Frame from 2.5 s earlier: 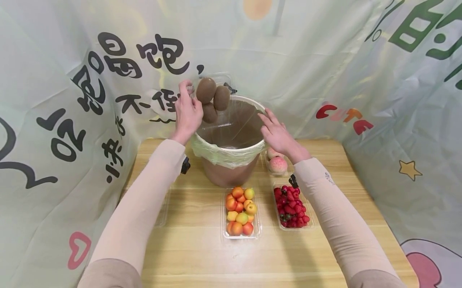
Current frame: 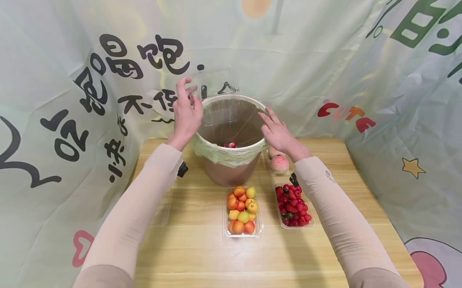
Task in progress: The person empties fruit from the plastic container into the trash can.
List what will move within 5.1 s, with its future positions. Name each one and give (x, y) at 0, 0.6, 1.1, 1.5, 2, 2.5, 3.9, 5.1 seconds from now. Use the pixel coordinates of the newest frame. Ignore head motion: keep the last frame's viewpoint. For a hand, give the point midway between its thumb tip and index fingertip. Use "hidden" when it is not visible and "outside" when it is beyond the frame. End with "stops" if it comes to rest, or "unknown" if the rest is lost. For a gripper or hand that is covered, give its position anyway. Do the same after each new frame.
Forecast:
clear plastic container: (211, 97) (204, 100) (201, 117) (196, 124) (194, 138) (196, 161) (196, 203) (195, 212)
left hand: (197, 87) (185, 90) (181, 104) (175, 111) (175, 126) (180, 145) (184, 186) (183, 200)

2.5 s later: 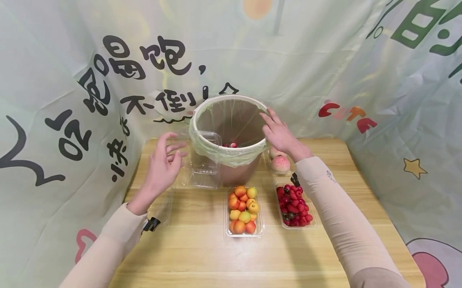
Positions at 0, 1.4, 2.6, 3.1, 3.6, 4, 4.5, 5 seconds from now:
clear plastic container: (197, 160) (197, 202) (196, 211) stops
left hand: (182, 145) (185, 186) (184, 199) (191, 186) (217, 192) (228, 198) (229, 198) (232, 202)

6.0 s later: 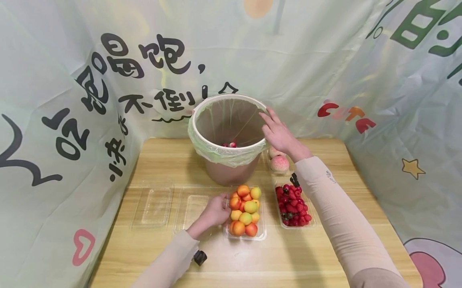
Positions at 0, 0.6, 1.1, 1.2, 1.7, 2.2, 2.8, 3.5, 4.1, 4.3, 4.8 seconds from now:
clear plastic container: (245, 211) (242, 203) (240, 197) (240, 195) (237, 186) (236, 167) (233, 142) (235, 125) (233, 113) (232, 109) (228, 102)
orange and yellow fruits: (245, 210) (242, 201) (240, 194) (239, 193) (237, 185) (236, 165) (231, 140) (233, 123) (230, 110) (229, 105) (226, 99)
left hand: (233, 205) (229, 193) (226, 185) (225, 183) (221, 173) (220, 157) (216, 136) (219, 122) (217, 109) (215, 104) (212, 97)

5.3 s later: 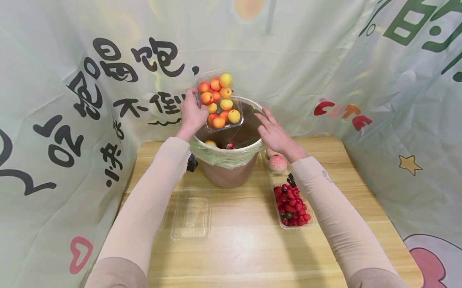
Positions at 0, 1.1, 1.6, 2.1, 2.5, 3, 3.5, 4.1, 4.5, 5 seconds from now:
orange and yellow fruits: (219, 101) (220, 101) (223, 108) (221, 113) (220, 111) (220, 109) (220, 111) (227, 108) (226, 119) (227, 132)

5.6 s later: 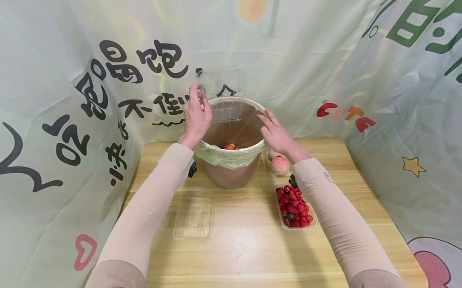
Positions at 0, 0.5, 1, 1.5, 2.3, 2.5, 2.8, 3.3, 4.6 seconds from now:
clear plastic container: (222, 95) (221, 96) (221, 97) (225, 105) (229, 119) (228, 120) (230, 122) (230, 129) (232, 159)
left hand: (207, 92) (208, 92) (207, 93) (208, 100) (212, 115) (211, 116) (211, 118) (212, 126) (215, 155)

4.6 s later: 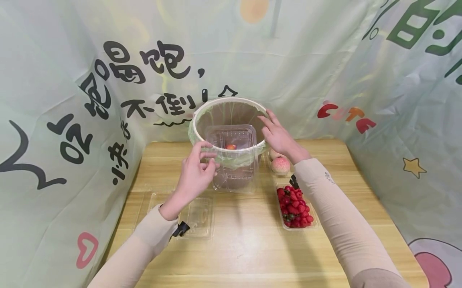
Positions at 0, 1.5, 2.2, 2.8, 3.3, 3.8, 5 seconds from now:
clear plastic container: (234, 158) (233, 186) (236, 203) (239, 212) (241, 216) (241, 221) (240, 223)
left hand: (217, 155) (217, 184) (224, 198) (226, 204) (228, 209) (229, 211) (206, 179)

